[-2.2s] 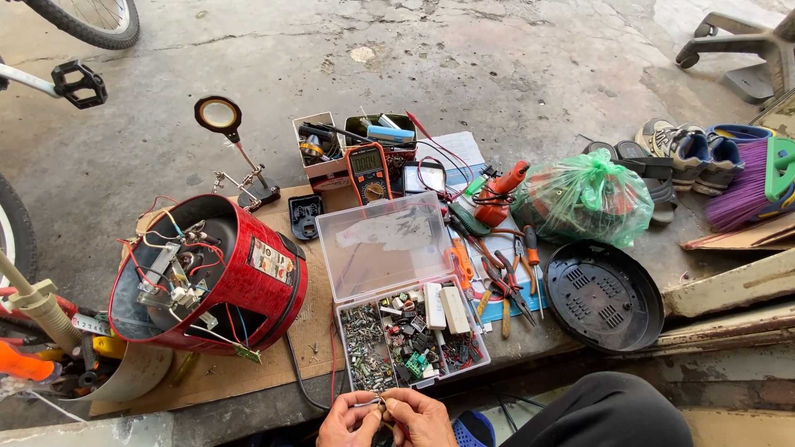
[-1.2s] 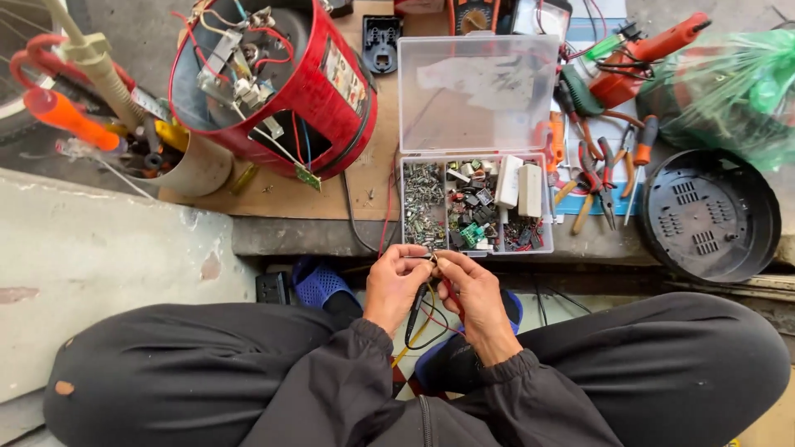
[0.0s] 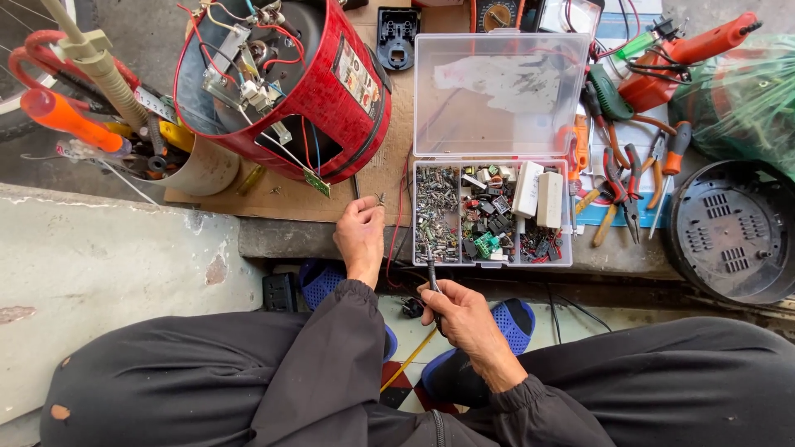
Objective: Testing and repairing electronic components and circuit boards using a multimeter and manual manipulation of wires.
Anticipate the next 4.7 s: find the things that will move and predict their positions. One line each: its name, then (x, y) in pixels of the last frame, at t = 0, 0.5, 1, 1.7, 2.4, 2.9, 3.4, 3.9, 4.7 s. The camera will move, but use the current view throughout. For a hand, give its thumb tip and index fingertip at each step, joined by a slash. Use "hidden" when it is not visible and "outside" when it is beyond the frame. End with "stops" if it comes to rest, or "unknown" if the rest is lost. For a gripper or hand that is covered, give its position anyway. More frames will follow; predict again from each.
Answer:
black multimeter probe: (434, 283) (469, 274) (469, 271) (472, 271) (471, 271) (469, 273) (462, 278) (452, 281) (447, 280)
small wire-leaded electronic component: hidden hidden hidden hidden (445, 205) (447, 228) (448, 239) (439, 236) (435, 236)
left hand: (379, 211)/(375, 204) (432, 224)/(432, 218) (450, 240)/(452, 237) (446, 224)/(450, 226) (435, 218)/(440, 232) (443, 226)/(436, 222) (437, 243)/(434, 233) (431, 239)/(428, 235) (428, 235)/(427, 236)
right hand: (429, 293)/(418, 294) (464, 273)/(456, 272) (463, 274)/(456, 275) (466, 274)/(457, 273) (464, 274)/(455, 274) (463, 276)/(454, 275) (455, 283)/(447, 278) (444, 290)/(434, 284) (441, 293)/(431, 288)

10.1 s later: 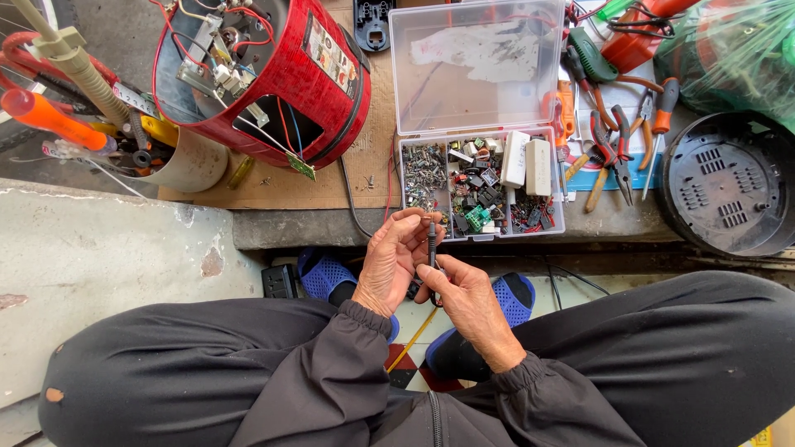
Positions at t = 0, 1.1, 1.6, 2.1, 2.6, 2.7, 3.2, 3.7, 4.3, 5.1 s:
black multimeter probe: (432, 256) (433, 257) (429, 264) (415, 264) hidden hidden hidden hidden hidden hidden
small wire-leaded electronic component: (426, 219) (433, 221) (433, 225) (430, 226) (429, 229) (429, 229) (431, 230) (431, 234) stops
left hand: (415, 218)/(418, 209) (429, 227)/(422, 211) (429, 229)/(418, 213) (429, 233)/(419, 217) (427, 241)/(427, 220) (426, 242)/(427, 221) (426, 245)/(427, 223) (427, 249)/(423, 222) (423, 251)/(415, 229) (422, 253)/(417, 233)
right hand: (422, 269)/(415, 262) (421, 269)/(413, 276) (457, 245)/(447, 225) (438, 239)/(428, 222) (437, 239)/(430, 229) (436, 241)/(430, 230) stops

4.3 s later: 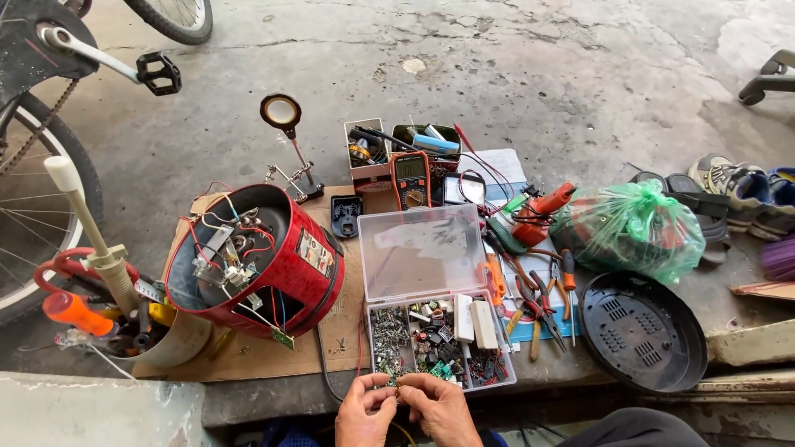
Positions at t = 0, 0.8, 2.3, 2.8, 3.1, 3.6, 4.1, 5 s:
black multimeter probe: hidden hidden (346, 366) (455, 374) (475, 317) (439, 306) (435, 317) (441, 350)
red multimeter probe: hidden hidden (434, 403) (468, 356) (491, 324) (449, 309) (448, 320) (453, 350)
left hand: (392, 403)/(384, 381) (392, 406)/(386, 384) (341, 341)/(336, 333) (401, 332)/(400, 317) (400, 354)/(400, 327) (397, 340)/(398, 337) (400, 337)/(399, 329) (391, 350)/(391, 346)
right hand: (405, 393)/(399, 386) (407, 394)/(400, 386) (420, 390)/(412, 380) (459, 357)/(448, 350) (461, 325)/(466, 304) (434, 311)/(433, 303) (437, 325)/(434, 316) (435, 353)/(433, 345)

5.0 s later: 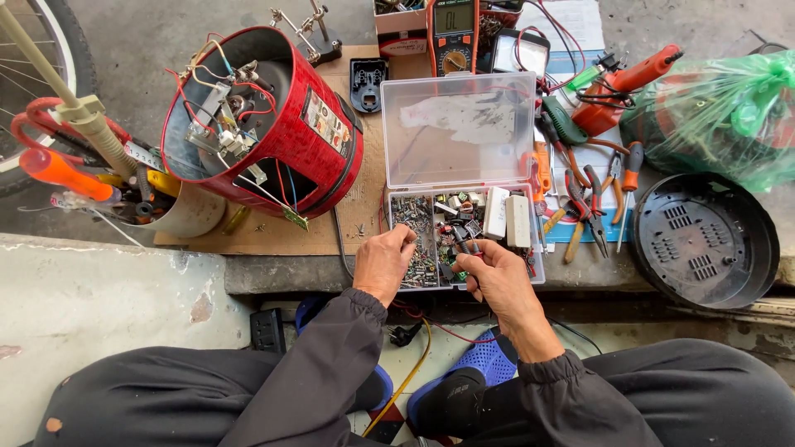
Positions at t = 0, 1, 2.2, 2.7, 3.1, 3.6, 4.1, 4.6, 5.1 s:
black multimeter probe: (468, 257) (459, 274) (452, 272) stops
red multimeter probe: (482, 258) (468, 269) stops
left hand: (412, 247)/(412, 243) (423, 262)/(418, 247) (426, 266)/(414, 250) (416, 246)/(413, 236) (415, 244)/(415, 237) (413, 243)/(412, 243) (419, 246)/(414, 238) (417, 244)/(413, 243) (412, 242)/(408, 241)
right hand: (461, 259)/(459, 249) (452, 263)/(450, 260) stops

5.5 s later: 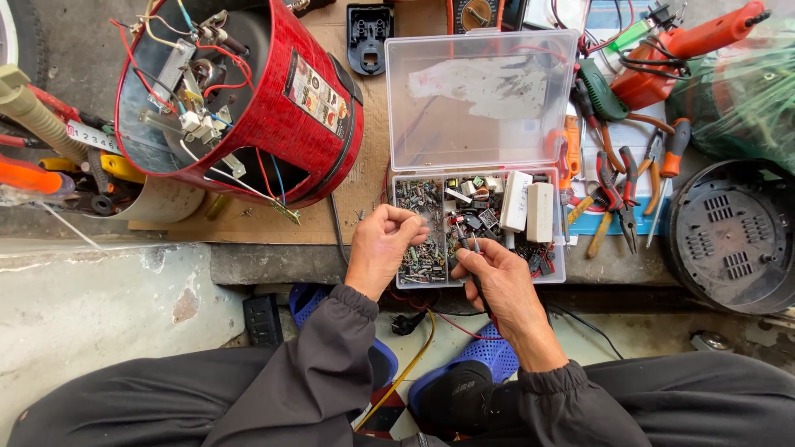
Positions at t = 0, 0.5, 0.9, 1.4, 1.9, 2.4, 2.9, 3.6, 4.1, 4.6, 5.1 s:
black multimeter probe: (470, 260) (469, 264) (464, 268) (465, 279) (469, 280) (468, 279) (465, 279) stops
red multimeter probe: (481, 258) (480, 278) (475, 284) (477, 292) (479, 294) (478, 294) (476, 294) stops
small wire-leaded electronic component: (424, 222) (430, 235) (438, 246) (440, 250) (446, 250) (445, 249) (442, 249) stops
left hand: (417, 220)/(414, 220) (422, 239)/(414, 217) (432, 256)/(427, 233) (431, 259)/(428, 228) (432, 254)/(429, 220) (430, 252)/(429, 221) (429, 253)/(424, 219) (428, 249)/(422, 220) (433, 256)/(423, 220) (430, 248)/(420, 219) (425, 246)/(418, 218)
right hand: (464, 252)/(460, 246) (457, 246)/(455, 241) (448, 243)/(447, 242) (449, 251)/(448, 247) (453, 252)/(453, 252) (452, 253)/(453, 252) stops

